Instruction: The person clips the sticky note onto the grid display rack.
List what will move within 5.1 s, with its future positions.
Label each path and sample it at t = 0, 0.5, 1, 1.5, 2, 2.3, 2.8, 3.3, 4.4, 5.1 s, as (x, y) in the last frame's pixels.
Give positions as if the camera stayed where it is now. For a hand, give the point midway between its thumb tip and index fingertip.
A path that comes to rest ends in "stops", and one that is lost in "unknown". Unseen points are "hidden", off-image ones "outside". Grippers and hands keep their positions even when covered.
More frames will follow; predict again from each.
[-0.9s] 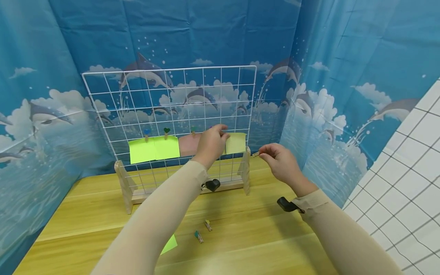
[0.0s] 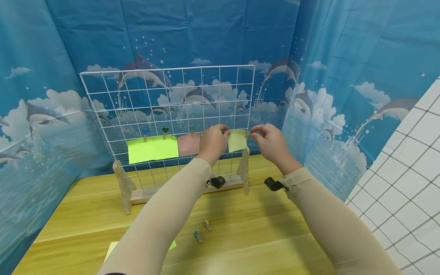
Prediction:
wooden clip with red heart: (250, 134) (244, 129) (240, 128) stops
right hand: (257, 133) (250, 128) (248, 126) (248, 126) (246, 126) (246, 125) stops

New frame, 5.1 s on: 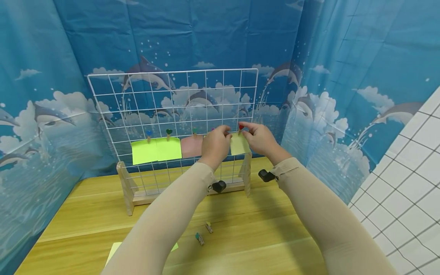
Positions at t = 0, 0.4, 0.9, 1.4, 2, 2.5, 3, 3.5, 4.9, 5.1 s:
left hand: (238, 132) (236, 133) (235, 133) (230, 136) (215, 147) (198, 161) (181, 175) (166, 190) (138, 229) (135, 233)
right hand: (246, 126) (246, 126) (245, 126) (245, 126) (245, 129) (241, 143) (233, 159) (225, 174) (214, 206) (213, 210)

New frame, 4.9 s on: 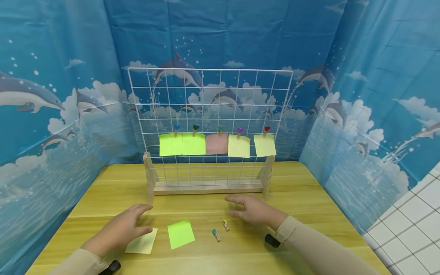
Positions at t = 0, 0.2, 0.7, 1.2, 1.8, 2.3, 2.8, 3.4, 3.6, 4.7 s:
left hand: (160, 218) (158, 222) (155, 229) (152, 230) (151, 231) (152, 231) (151, 232) stops
right hand: (234, 205) (233, 208) (230, 216) (231, 220) (231, 221) (231, 222) stops

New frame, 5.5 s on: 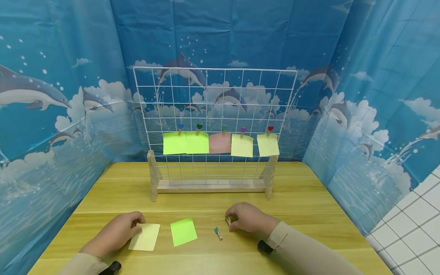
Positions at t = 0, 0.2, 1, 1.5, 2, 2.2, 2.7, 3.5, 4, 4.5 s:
pale yellow sticky note: (144, 237) (144, 233) (168, 201) (183, 187) (192, 178) (195, 176) (201, 174) (204, 173) stops
wooden clip with yellow heart: (228, 222) (228, 220) (231, 215) (232, 212) (232, 207) (232, 204) (229, 197) (226, 180) (223, 172) (218, 168)
left hand: (151, 226) (150, 223) (170, 194) (185, 178) (196, 169) (199, 168) (206, 166) stops
right hand: (233, 224) (233, 224) (235, 218) (235, 217) (233, 211) (235, 206) (236, 195) (230, 179) (226, 172) (223, 166)

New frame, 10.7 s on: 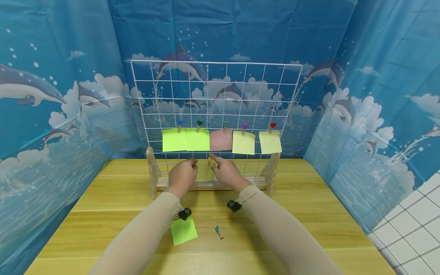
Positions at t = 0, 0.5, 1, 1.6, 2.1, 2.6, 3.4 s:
left hand: (205, 164) (201, 165) (200, 175) (193, 192) (192, 202) (189, 211) (187, 223)
right hand: (216, 159) (216, 159) (218, 164) (226, 177) (229, 189) (229, 202) (227, 223)

